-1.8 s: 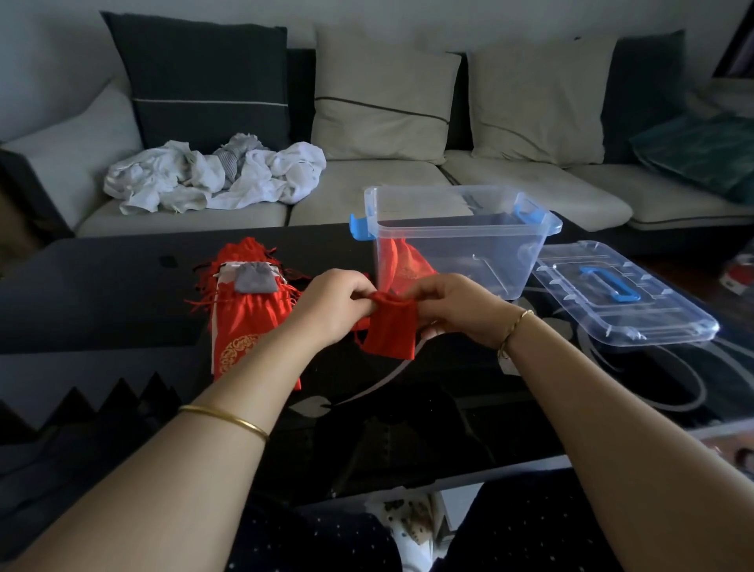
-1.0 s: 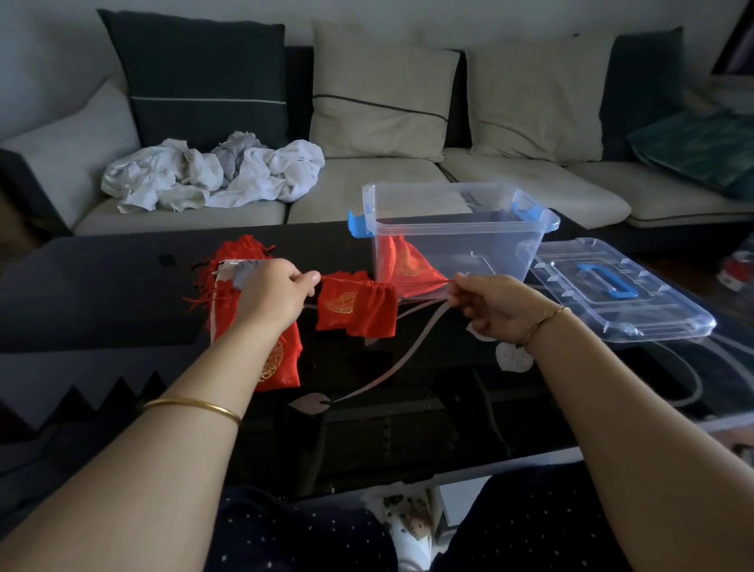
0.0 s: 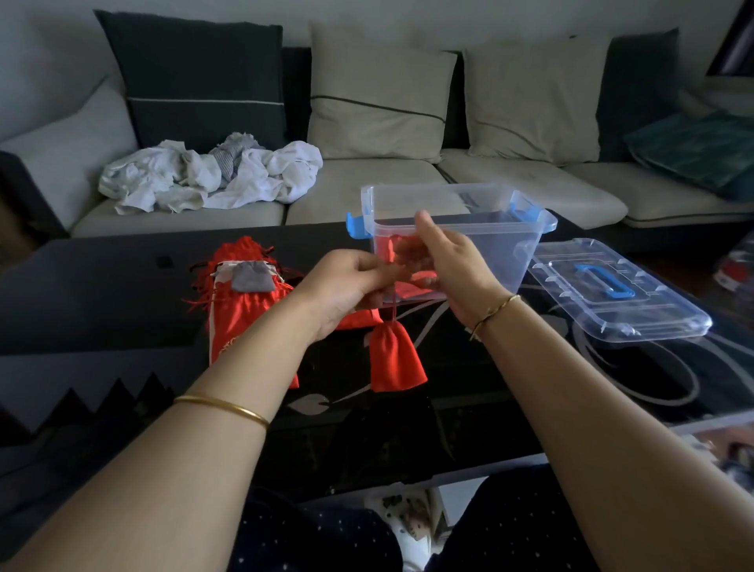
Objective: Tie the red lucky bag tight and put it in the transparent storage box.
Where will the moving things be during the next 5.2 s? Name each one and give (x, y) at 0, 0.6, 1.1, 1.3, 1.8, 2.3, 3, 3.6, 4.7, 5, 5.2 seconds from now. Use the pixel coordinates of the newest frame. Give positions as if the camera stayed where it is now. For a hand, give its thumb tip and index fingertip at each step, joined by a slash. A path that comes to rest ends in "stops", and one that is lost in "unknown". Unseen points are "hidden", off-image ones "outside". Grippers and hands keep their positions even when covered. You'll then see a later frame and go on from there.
small red drawstring bag: (395, 357) (372, 330) (386, 346) (385, 343) (394, 320) (393, 316) (401, 335) (382, 335) (391, 318) (396, 318) (393, 311)
left hand: (406, 271)/(404, 281) (380, 278)/(394, 270) (390, 268)/(408, 242) (390, 262)/(406, 236) (364, 260)/(356, 291) (334, 272)/(348, 266) (411, 293)/(405, 302) (381, 281)/(383, 285) (388, 274)/(392, 270) (387, 272)/(381, 277) (366, 264)/(365, 274)
right hand: (413, 215)/(394, 251) (393, 281)/(386, 296) (392, 279)/(380, 279) (388, 279)/(377, 284) (409, 267)/(409, 282) (442, 278)/(449, 285) (409, 243)/(399, 271) (382, 296)/(387, 287) (395, 275)/(405, 283) (393, 277)/(395, 286) (411, 276)/(410, 281)

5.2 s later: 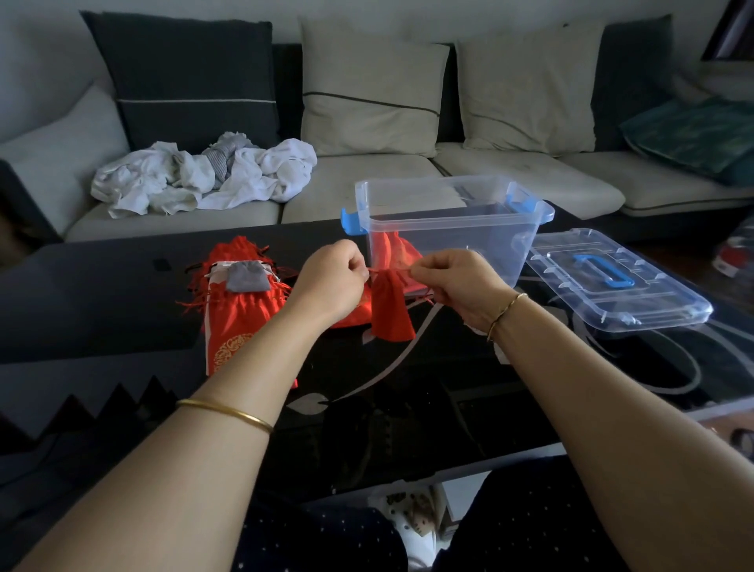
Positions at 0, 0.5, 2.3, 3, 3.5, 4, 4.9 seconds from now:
small red drawstring bag: (390, 307) (388, 286) (391, 244) hidden hidden hidden hidden
red drawstring bag with gold emblem: (356, 311) (356, 311) (356, 311) (387, 358) (394, 316) (390, 315) (385, 310)
left hand: (361, 260)/(360, 270) (367, 256)/(372, 264) (339, 269)/(335, 274) (367, 341)/(372, 335) (360, 280)/(368, 275) (342, 279)/(349, 271) (333, 253)/(348, 260)
right hand: (408, 271)/(407, 276) (375, 295)/(394, 270) (407, 201)/(407, 195) (392, 349)/(405, 342) (423, 282)/(428, 262) (436, 275)/(421, 275) (438, 284)/(432, 280)

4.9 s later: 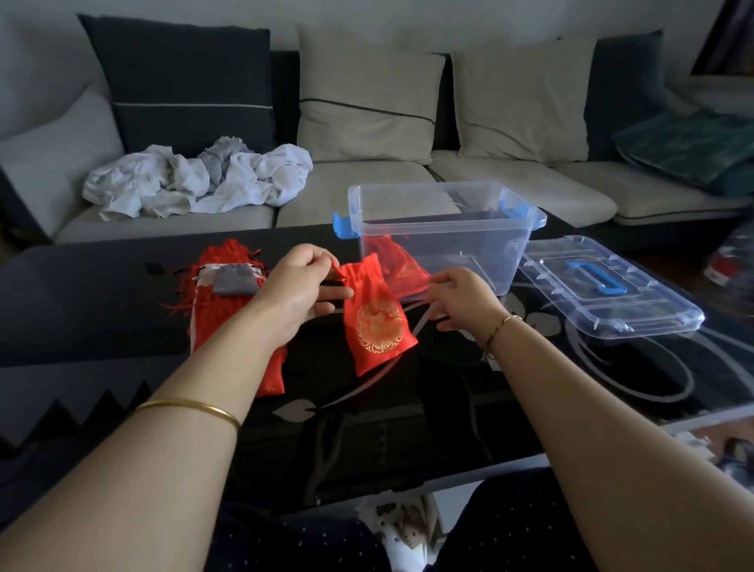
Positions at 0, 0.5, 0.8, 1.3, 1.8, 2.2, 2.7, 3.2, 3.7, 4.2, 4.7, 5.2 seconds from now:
red drawstring bag with gold emblem: (376, 315) (383, 314) (379, 314) (383, 310) (388, 287) (381, 323) (382, 327) (380, 325) (381, 339) (380, 321) (386, 322) (399, 336)
left hand: (323, 256)/(337, 263) (328, 252)/(343, 261) (323, 253)/(338, 259) (315, 258)/(323, 273) (282, 237)/(303, 245) (395, 239)/(405, 233) (401, 239)/(414, 247) (389, 252)/(404, 240) (385, 235)/(402, 202) (350, 229)/(358, 265) (361, 218)/(374, 242) (405, 261)/(405, 271)
right hand: (430, 289)/(423, 285) (426, 287)/(413, 282) (427, 282)/(419, 287) (449, 252)/(442, 276) (480, 256)/(481, 258) (425, 190)/(413, 218) (408, 229)/(394, 264) (407, 245)/(396, 268) (383, 259)/(369, 266) (426, 214)/(428, 242) (445, 238)/(445, 257) (409, 230)/(396, 258)

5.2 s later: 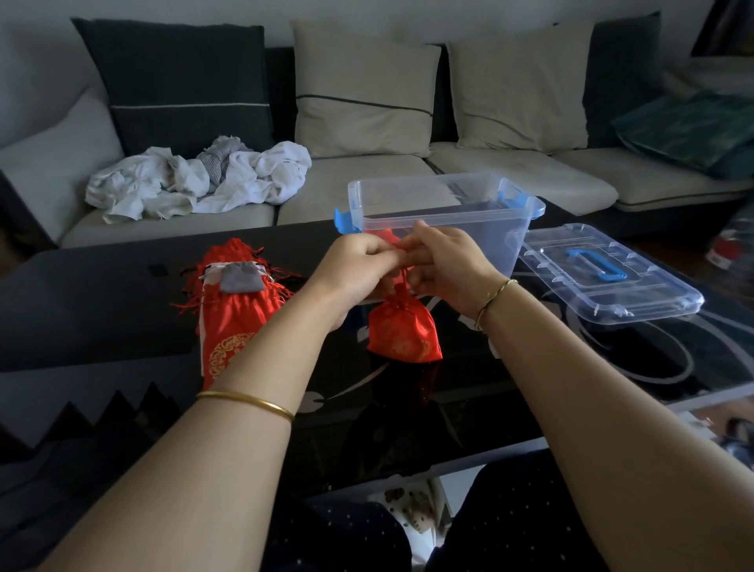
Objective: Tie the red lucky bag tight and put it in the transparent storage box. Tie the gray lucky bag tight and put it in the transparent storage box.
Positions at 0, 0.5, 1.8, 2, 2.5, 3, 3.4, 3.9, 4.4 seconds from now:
red drawstring bag with gold emblem: (403, 327) (392, 318) (394, 312) (389, 310) (385, 293) (396, 156) (390, 245) stops
left hand: (406, 253)/(407, 263) (381, 250)/(384, 255) (373, 257)/(373, 263) (367, 253)/(367, 265) (355, 246)/(359, 249) (341, 197)/(350, 196) (333, 197)/(340, 199) (261, 232)/(266, 221) (224, 281)/(217, 272)
right hand: (409, 223)/(397, 251) (378, 276)/(388, 261) (429, 261)/(429, 268) (413, 272)/(404, 266) (392, 313)/(403, 287) (422, 156)/(423, 168) (384, 229)/(403, 238) (348, 180)/(343, 191) (261, 274)/(273, 293)

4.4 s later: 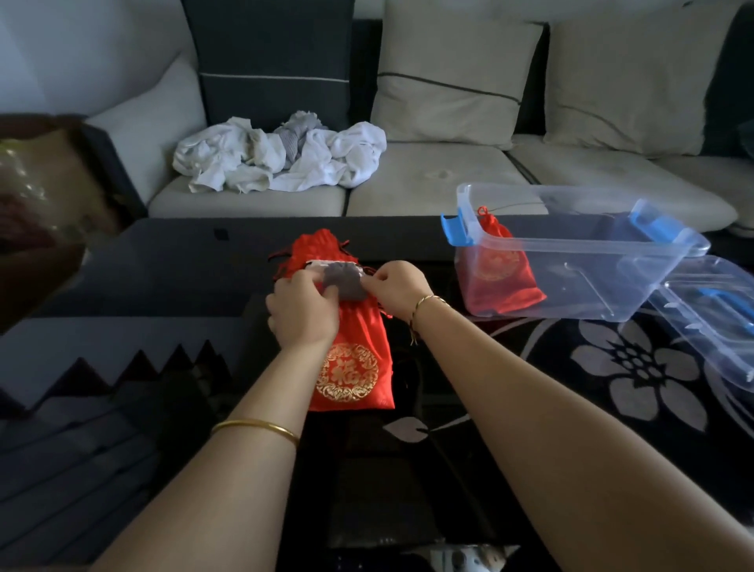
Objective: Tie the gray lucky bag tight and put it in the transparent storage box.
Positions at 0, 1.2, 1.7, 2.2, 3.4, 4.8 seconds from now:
small gray drawstring bag: (344, 281) (490, 314) (480, 329) (478, 301) (514, 360) (502, 336)
left hand: (328, 283)/(319, 271) (479, 283)/(487, 281) (437, 299)/(437, 314) (442, 274)/(460, 278) (506, 304)/(507, 311) (495, 273)/(504, 251)
right hand: (364, 279)/(374, 302) (551, 285)/(543, 301) (529, 314)/(524, 308) (545, 309)/(546, 324) (506, 310)/(506, 325) (510, 293)/(498, 293)

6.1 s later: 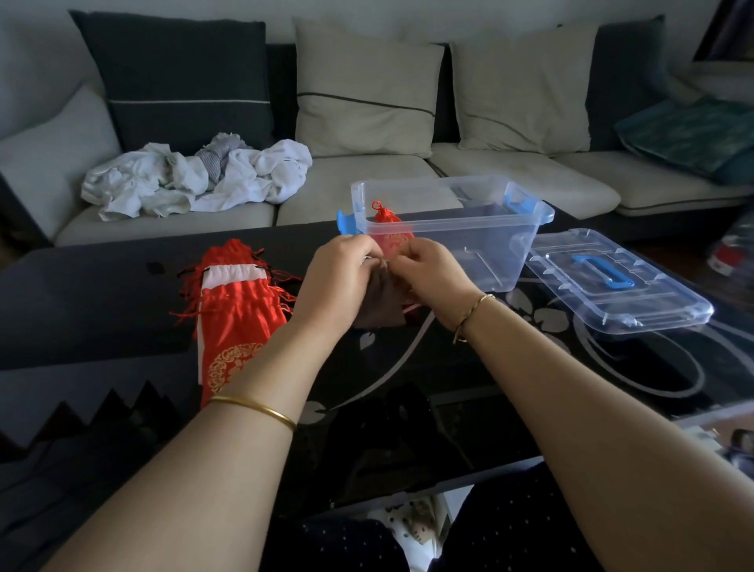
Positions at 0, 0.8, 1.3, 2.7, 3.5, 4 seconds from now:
small gray drawstring bag: (379, 302) (370, 297) (383, 317) (372, 299) (373, 311) (368, 312)
left hand: (372, 255)/(379, 254) (371, 250)/(378, 274) (385, 268)/(390, 270) (374, 277)/(366, 261) (364, 268)/(370, 247) (366, 263)/(373, 245)
right hand: (391, 260)/(393, 273) (419, 278)/(406, 287) (414, 253)/(407, 276) (387, 278)/(373, 280) (374, 269)/(372, 277) (375, 267)/(373, 274)

